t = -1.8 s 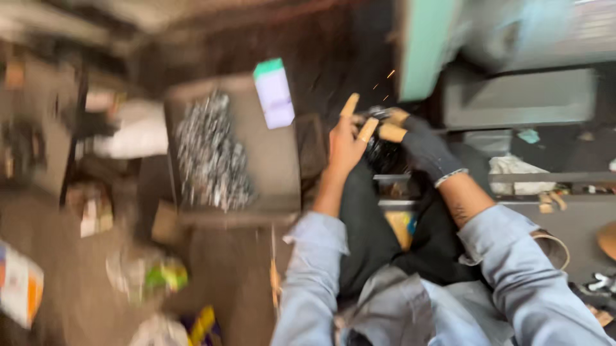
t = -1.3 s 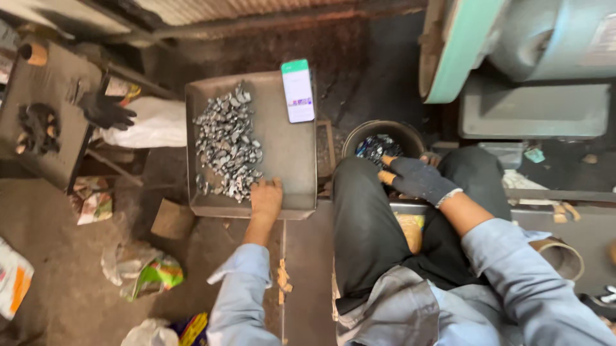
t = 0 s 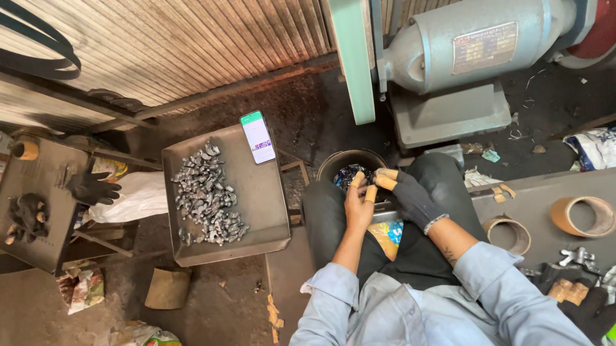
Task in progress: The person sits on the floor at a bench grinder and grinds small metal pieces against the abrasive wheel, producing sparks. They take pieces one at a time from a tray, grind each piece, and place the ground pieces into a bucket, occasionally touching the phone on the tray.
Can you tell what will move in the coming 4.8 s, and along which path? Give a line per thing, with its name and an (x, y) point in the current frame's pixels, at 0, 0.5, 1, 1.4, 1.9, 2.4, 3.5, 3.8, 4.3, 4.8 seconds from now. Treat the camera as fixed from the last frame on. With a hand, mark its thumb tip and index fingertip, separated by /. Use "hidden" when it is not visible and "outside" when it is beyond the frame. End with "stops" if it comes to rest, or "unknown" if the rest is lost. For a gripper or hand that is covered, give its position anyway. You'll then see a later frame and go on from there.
small shiny metal piece: (370, 180) (376, 182) (366, 153) (364, 165) (356, 138) (370, 157) (355, 138) (339, 137) hidden hidden
left hand: (375, 188)/(365, 172) (382, 187)/(389, 190) (364, 152)/(367, 151) (368, 178)/(366, 174) (349, 141)/(347, 133) (381, 172)/(380, 168) (351, 142)/(350, 137) (333, 139)/(332, 133) (383, 228)/(365, 195) (389, 256)/(415, 254)
right hand: (380, 179)/(374, 175) (385, 175)/(375, 172) (357, 146)/(358, 148) (369, 177)/(369, 155) (352, 149)/(349, 146) (372, 158)/(370, 157) (359, 144)/(356, 143) (342, 159)/(337, 149) (375, 207)/(368, 181) (382, 267)/(352, 250)

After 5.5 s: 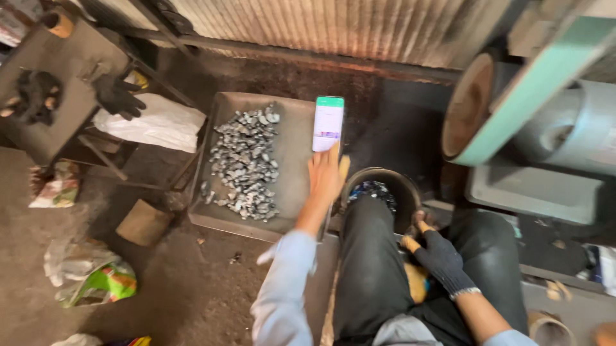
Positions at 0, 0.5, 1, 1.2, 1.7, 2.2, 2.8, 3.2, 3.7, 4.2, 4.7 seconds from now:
small shiny metal piece: hidden (268, 156) (358, 183) (407, 212) (446, 203) (437, 178) (445, 190) (421, 163) (445, 171) (443, 178) (428, 167)
left hand: (347, 162)/(340, 144) (286, 163)/(283, 153) (360, 191)/(353, 176) (412, 211)/(405, 202) (435, 211)/(439, 219) (436, 185)/(442, 187) (444, 196)/(439, 178) (421, 166)/(421, 158) (448, 188)/(448, 188) (440, 187)/(439, 180) (418, 160)/(417, 155)
right hand: (403, 241)/(415, 219) (395, 247)/(398, 228) (395, 227)/(397, 210) (422, 219)/(408, 210) (446, 211)/(432, 198) (433, 185)/(429, 172) (450, 191)/(442, 185) (421, 193)/(424, 165) (451, 179)/(444, 177) (437, 181)/(442, 178) (432, 175)/(426, 169)

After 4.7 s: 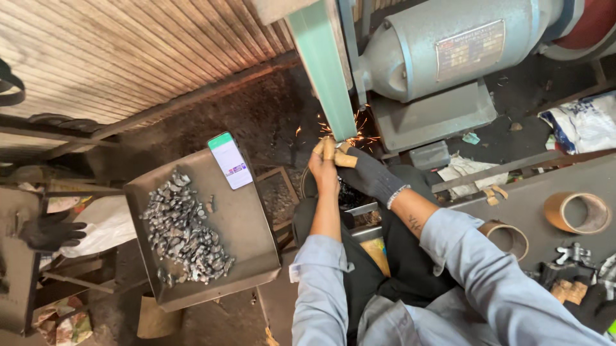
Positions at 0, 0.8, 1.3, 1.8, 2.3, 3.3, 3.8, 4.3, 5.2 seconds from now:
small shiny metal piece: (210, 204) (206, 193) (275, 198) (362, 203) (360, 199) hidden hidden hidden hidden
left hand: (330, 142)/(328, 136) (228, 189)/(215, 175) (264, 179)/(250, 167) (378, 195)/(377, 181) (363, 189)/(364, 178) (389, 196)/(368, 179) stops
right hand: (338, 154)/(333, 150) (348, 217)/(341, 199) (354, 223)/(349, 204) (379, 212)/(372, 188) (364, 198)/(365, 191) (368, 207)/(361, 197) (371, 213)/(364, 205) (374, 215)/(378, 204) (364, 214)/(356, 203)

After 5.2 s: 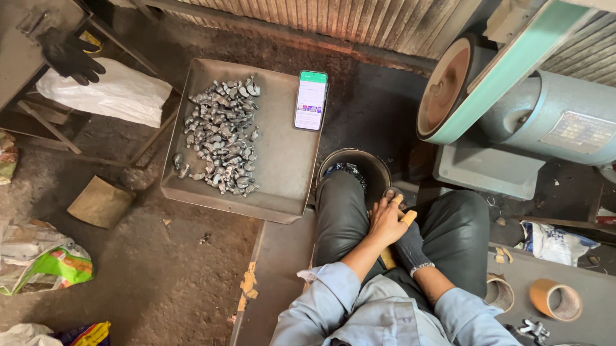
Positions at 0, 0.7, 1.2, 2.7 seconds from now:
right hand: (385, 216)/(382, 203) (391, 211)/(385, 200) (399, 209)/(387, 198) (377, 216)/(378, 212)

